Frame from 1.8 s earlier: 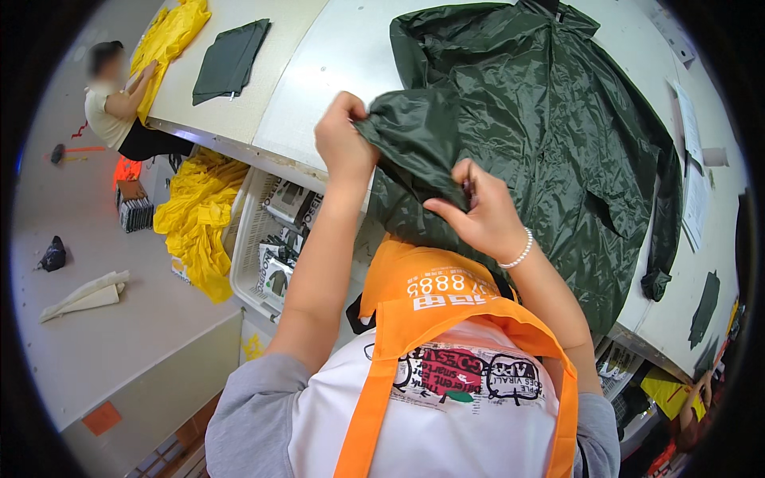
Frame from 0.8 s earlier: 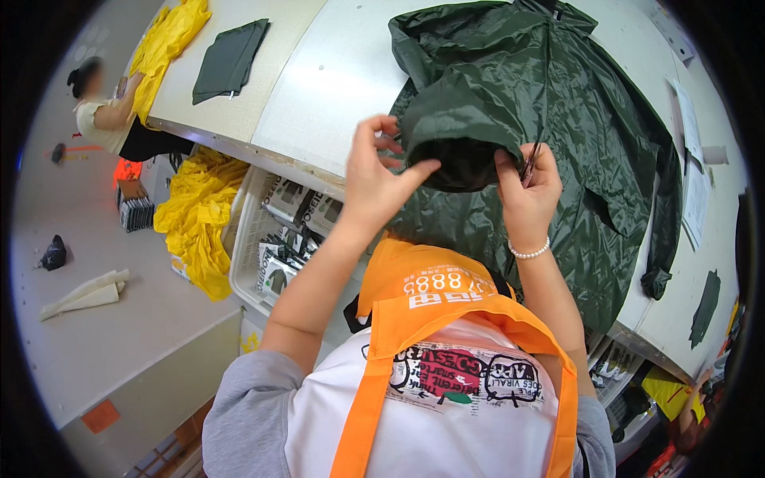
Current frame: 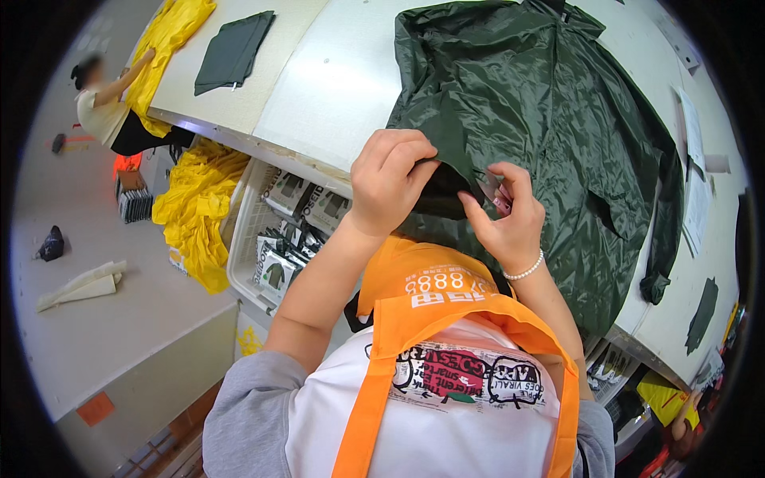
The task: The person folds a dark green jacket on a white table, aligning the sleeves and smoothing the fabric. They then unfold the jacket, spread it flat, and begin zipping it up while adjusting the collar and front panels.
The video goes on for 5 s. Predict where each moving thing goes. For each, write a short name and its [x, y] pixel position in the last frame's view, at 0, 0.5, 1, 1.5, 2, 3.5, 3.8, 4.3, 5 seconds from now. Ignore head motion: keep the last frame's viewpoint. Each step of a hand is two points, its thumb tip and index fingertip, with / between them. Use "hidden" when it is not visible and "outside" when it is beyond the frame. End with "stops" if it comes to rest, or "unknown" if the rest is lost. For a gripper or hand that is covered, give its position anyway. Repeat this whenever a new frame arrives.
dark green rain jacket: [547, 149] [546, 151] [547, 151] [530, 152] [549, 168] [549, 155] [564, 162] [581, 172] [599, 174]
small thread snips: [496, 196] [485, 184] [473, 181] [480, 195] hidden [610, 241] [630, 217] [614, 244] [643, 229]
left hand: [430, 157]/[428, 150] [431, 172]/[422, 168] [435, 178]/[422, 175] [310, 153]/[306, 146] [507, 258]/[521, 218] [452, 248]/[445, 244] [542, 221]/[535, 216] [606, 232]/[607, 226] [618, 216]/[616, 212]
right hand: [470, 193]/[489, 177] [475, 190]/[486, 178] [464, 189]/[475, 179] [471, 199]/[485, 192] [569, 298]/[581, 280] [605, 246]/[613, 235] [624, 215]/[626, 213] [609, 245]/[612, 247] [640, 227]/[639, 227]

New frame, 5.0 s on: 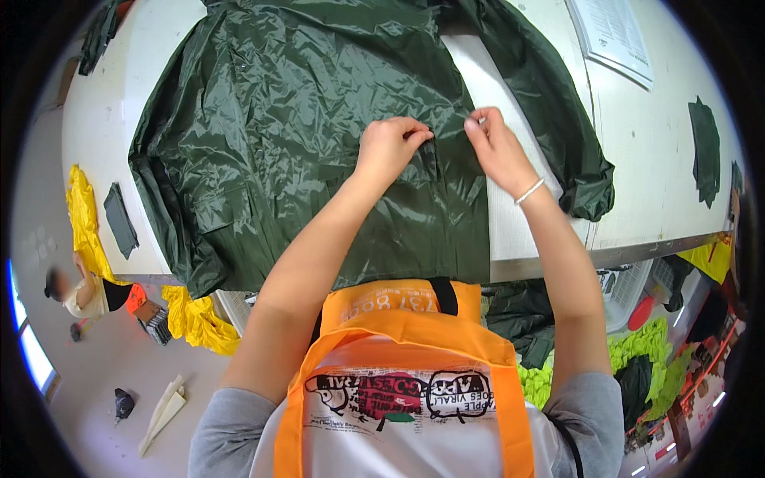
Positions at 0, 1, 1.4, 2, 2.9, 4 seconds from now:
dark green rain jacket: [317, 137] [287, 138] [291, 154] [297, 159] [310, 149] [311, 170]
small thread snips: [479, 121] [440, 141] [477, 142] [437, 77] [620, 208] [560, 235]
left hand: [425, 134]/[421, 129] [418, 136]/[414, 134] [204, 282]/[205, 285] [316, 368]/[318, 376] [346, 269]/[327, 247] [490, 244]/[490, 208]
right hand: [465, 126]/[474, 121] [444, 150]/[451, 143] [465, 153]/[474, 130] [424, 92]/[433, 97] [586, 189]/[616, 186] [535, 232]/[541, 218]

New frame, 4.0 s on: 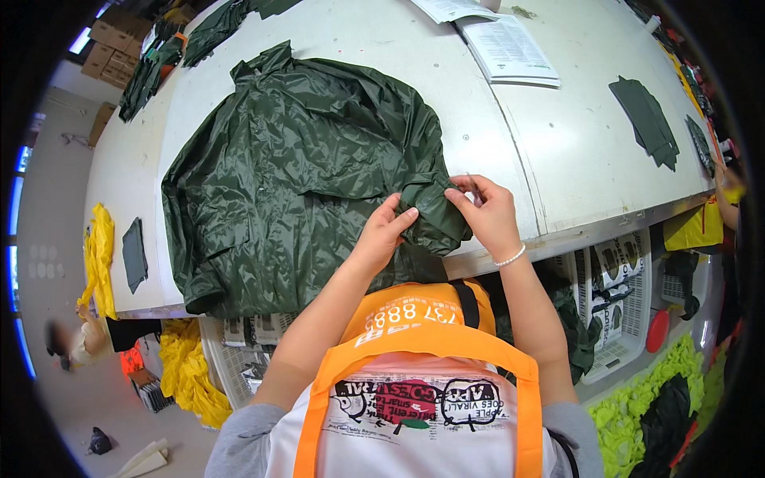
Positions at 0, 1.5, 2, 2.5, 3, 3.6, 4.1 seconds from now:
small thread snips: [476, 191] [494, 200] [500, 195] hidden hidden [545, 216] [506, 236]
left hand: [418, 212]/[418, 193] [462, 198]/[456, 194] [462, 195]/[457, 189] [492, 207]/[473, 155] [440, 184]/[439, 164] [436, 189]/[438, 179] [449, 204]/[459, 190]
right hand: [450, 192]/[455, 184] [484, 202]/[490, 198] [485, 204]/[493, 190] [507, 174]/[519, 175] [513, 167]/[521, 168] [532, 208]/[537, 197] [496, 234]/[501, 226]

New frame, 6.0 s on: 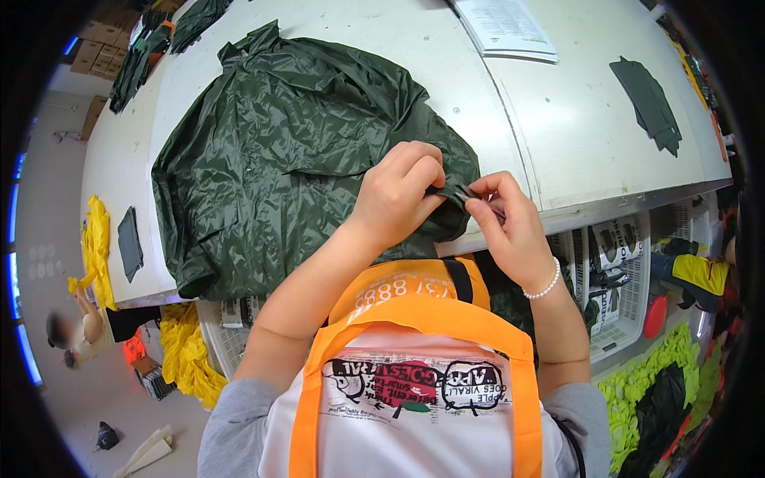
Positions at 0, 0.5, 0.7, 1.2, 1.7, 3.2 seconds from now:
dark green rain jacket: [277, 165] [279, 163] [267, 166] [266, 174] [283, 180] [264, 220]
small thread snips: [478, 200] [483, 196] [500, 207] hidden hidden [318, 258]
left hand: [435, 189]/[431, 181] [441, 192]/[436, 187] [453, 209]/[449, 193] [259, 283]/[235, 261] [246, 160]/[224, 148] [292, 263]/[292, 256]
right hand: [470, 205]/[478, 195] [473, 202]/[481, 191] [467, 204]/[471, 182] [394, 260]/[386, 233] [367, 115]/[355, 96] [303, 263]/[310, 260]

